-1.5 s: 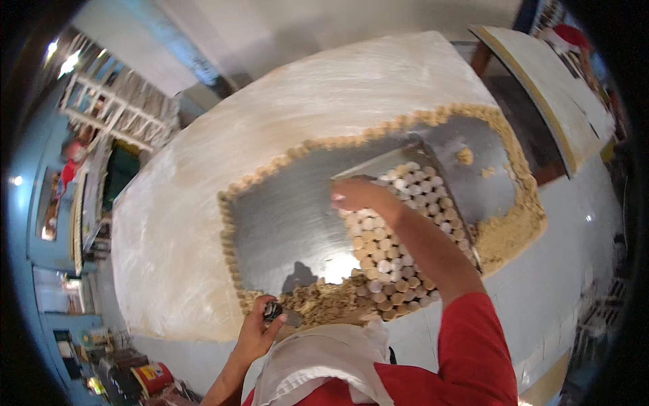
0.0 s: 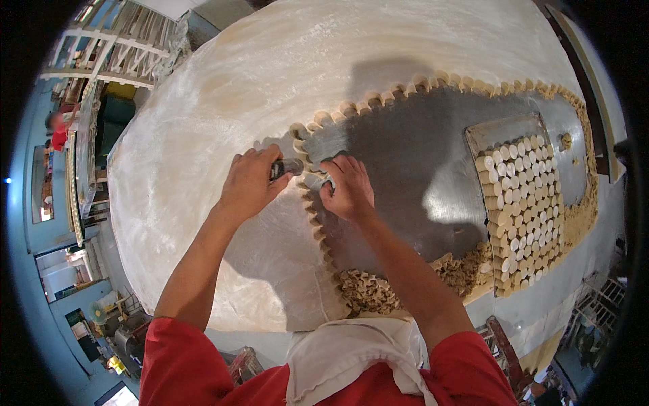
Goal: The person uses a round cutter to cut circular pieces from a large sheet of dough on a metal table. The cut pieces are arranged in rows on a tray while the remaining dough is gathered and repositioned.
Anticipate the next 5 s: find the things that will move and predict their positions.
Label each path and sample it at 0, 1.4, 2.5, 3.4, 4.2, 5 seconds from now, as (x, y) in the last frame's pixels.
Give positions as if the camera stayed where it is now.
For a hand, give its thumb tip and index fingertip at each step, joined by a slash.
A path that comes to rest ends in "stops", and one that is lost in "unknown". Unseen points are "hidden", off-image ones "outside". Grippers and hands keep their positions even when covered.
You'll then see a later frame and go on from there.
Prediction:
round metal dough cutter: (285, 168) hidden (428, 287) (419, 314) (400, 340) (395, 333)
stack of round dough pieces: hidden hidden (535, 221) (507, 112) (476, 169) (485, 148)
left hand: (286, 176)/(276, 161) (333, 196)/(334, 174) (437, 285)/(418, 254) (427, 311)/(419, 296) (408, 334)/(394, 322) (403, 329)/(392, 314)
right hand: (331, 183)/(324, 164) (337, 221)/(333, 200) (540, 212)/(520, 185) (491, 117)/(483, 101) (463, 172)/(458, 162) (475, 128)/(475, 123)

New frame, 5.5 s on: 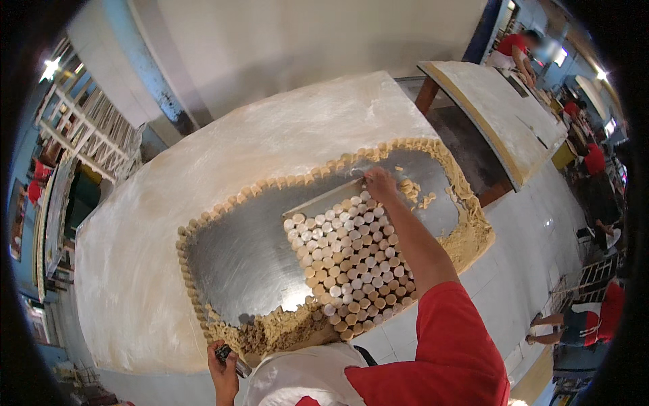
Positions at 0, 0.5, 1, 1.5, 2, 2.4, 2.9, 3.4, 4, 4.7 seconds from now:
round metal dough cutter: (229, 358) (226, 336) (230, 328) (233, 322) (182, 350) (190, 353) (211, 355) (224, 352) (210, 348) (209, 328)
clump of dough scraps: (409, 190) (451, 200) (450, 212) stops
left hand: (233, 352)/(224, 343) (229, 337)/(224, 324) (235, 304)/(230, 292) (224, 325)/(215, 303) (181, 357)/(174, 348) (194, 359)/(186, 349) (213, 364)/(206, 352) (221, 364)/(222, 357) (209, 355)/(204, 342) (202, 326)/(205, 319)
right hand: (364, 181)/(362, 179) (430, 209)/(434, 201) (413, 235)/(411, 224) (274, 279)/(275, 270) (231, 337)/(231, 321) (235, 341)/(234, 336) (230, 360)/(233, 357) (237, 346)/(232, 337) (226, 353)/(226, 343) (226, 333)/(225, 317)

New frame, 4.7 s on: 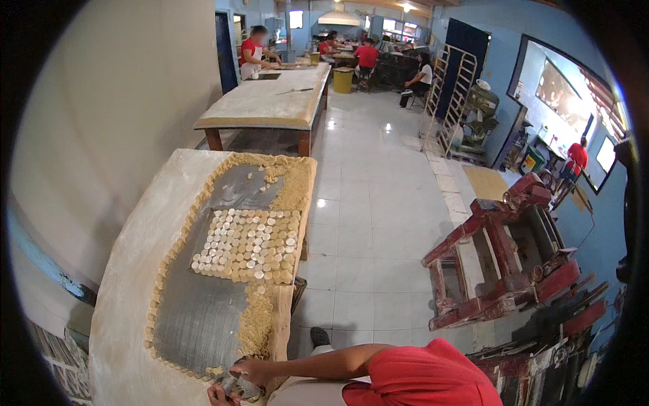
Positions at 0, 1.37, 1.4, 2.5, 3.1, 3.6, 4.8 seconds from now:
round metal dough cutter: (228, 385) (242, 335) (242, 337) (241, 403) (235, 397) (240, 394) (220, 371)
stack of round dough pieces: hidden (213, 206) (208, 212) (201, 244) stops
left hand: (222, 385)/(220, 383) (253, 329)/(233, 329) (254, 331)/(235, 333) (245, 398)/outside (241, 399)/(229, 398) (245, 400)/(234, 395) (219, 372)/(211, 366)
right hand: (245, 380)/(231, 372) (211, 213)/(204, 203) (206, 218)/(199, 208) (212, 336)/(206, 336) (252, 384)/(241, 381) (232, 375)/(210, 370) (232, 361)/(224, 363)

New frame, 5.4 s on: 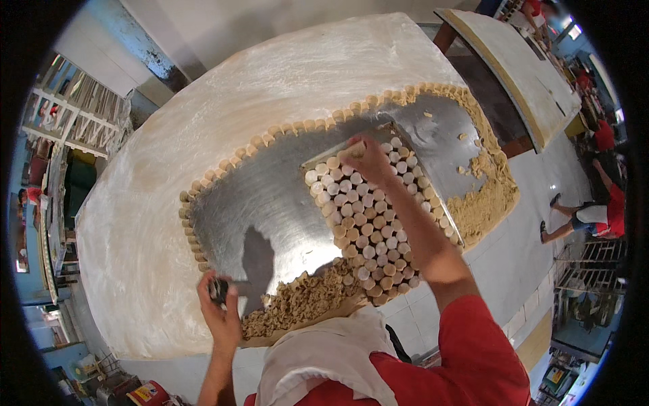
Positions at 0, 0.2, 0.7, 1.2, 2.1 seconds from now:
round metal dough cutter: (219, 290) (257, 313) (233, 314) (215, 288) (187, 309)
left hand: (233, 288)/(214, 270) (261, 313)/(243, 298) (240, 310)/(227, 299) (209, 306)/(195, 299) (193, 315)/(186, 299)
right hand: (343, 161)/(350, 146) (354, 155)/(350, 146) (351, 150)/(347, 141) (239, 273)/(232, 260) (244, 300)/(242, 292)

